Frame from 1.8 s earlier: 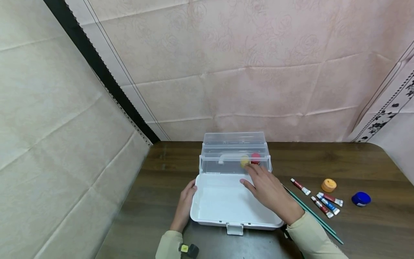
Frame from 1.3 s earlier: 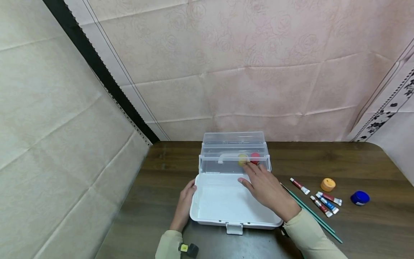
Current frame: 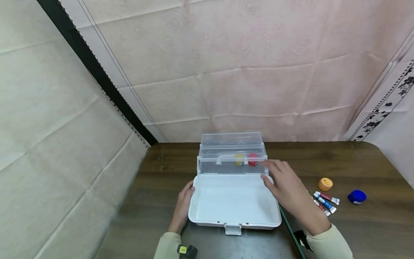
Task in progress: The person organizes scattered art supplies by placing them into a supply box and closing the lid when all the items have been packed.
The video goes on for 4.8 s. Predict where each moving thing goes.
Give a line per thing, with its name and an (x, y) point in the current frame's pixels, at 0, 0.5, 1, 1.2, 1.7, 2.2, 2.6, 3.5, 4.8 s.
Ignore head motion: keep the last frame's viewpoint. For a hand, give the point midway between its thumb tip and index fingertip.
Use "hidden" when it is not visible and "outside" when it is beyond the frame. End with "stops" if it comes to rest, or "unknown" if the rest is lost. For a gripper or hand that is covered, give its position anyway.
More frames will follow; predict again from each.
orange paint jar: (325, 184) (325, 184) (325, 184) (325, 184) (324, 182) (325, 182) (326, 181) (299, 170) (265, 167)
right hand: (260, 171) (295, 167) (316, 170) (321, 173) (323, 181) (326, 186) (325, 183) (297, 173) (263, 168)

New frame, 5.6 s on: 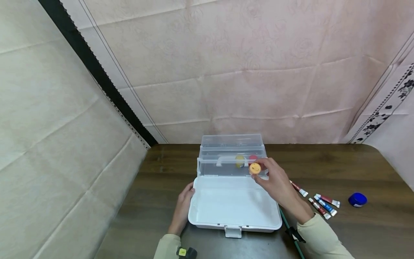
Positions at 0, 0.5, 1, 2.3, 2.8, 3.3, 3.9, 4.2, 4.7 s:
orange paint jar: (255, 169) (243, 172) (239, 173) (234, 170) (232, 169) (230, 168) (228, 168) (227, 167) (223, 167)
right hand: (251, 171) (240, 174) (240, 174) (233, 182) (230, 183) stops

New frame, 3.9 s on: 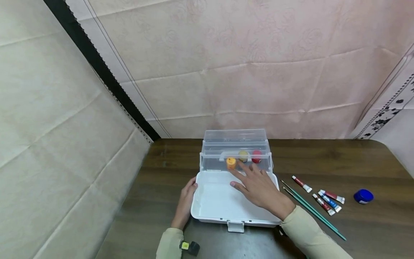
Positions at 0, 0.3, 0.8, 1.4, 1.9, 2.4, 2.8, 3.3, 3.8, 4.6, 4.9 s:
orange paint jar: (231, 163) (230, 163) (226, 163) (225, 163) (223, 162) (217, 162) (207, 167) (206, 172) stops
right hand: (228, 177) (227, 178) (229, 179) (233, 171) (227, 168) (221, 168) (213, 172) (211, 176) (214, 178) (231, 169) (231, 167)

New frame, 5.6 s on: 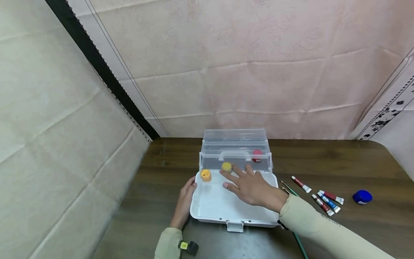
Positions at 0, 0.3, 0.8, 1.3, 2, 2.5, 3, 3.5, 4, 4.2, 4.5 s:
red paint jar: (257, 155) (257, 155) (257, 155) (257, 155) (256, 156) (254, 165) (254, 165) (250, 173) stops
right hand: (221, 178) (220, 183) (234, 181) (248, 172) (246, 167) (250, 175) (254, 166) (252, 174) (270, 173) (290, 172) (333, 172)

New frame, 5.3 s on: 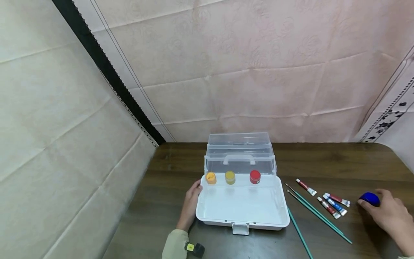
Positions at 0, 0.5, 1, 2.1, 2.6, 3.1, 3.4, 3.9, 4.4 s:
blue paint jar: (369, 199) (369, 198) (368, 196) (300, 173) (274, 173) (268, 173) stops

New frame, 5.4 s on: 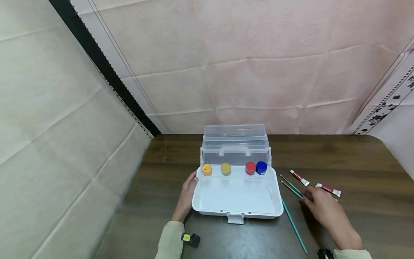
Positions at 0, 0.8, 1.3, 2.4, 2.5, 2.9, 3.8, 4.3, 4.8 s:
thin green paintbrush: (307, 199) (308, 202) (308, 203) (310, 200) (311, 200) (304, 192) (261, 187) (246, 193) (242, 197)
left hand: (197, 173) (195, 179) stops

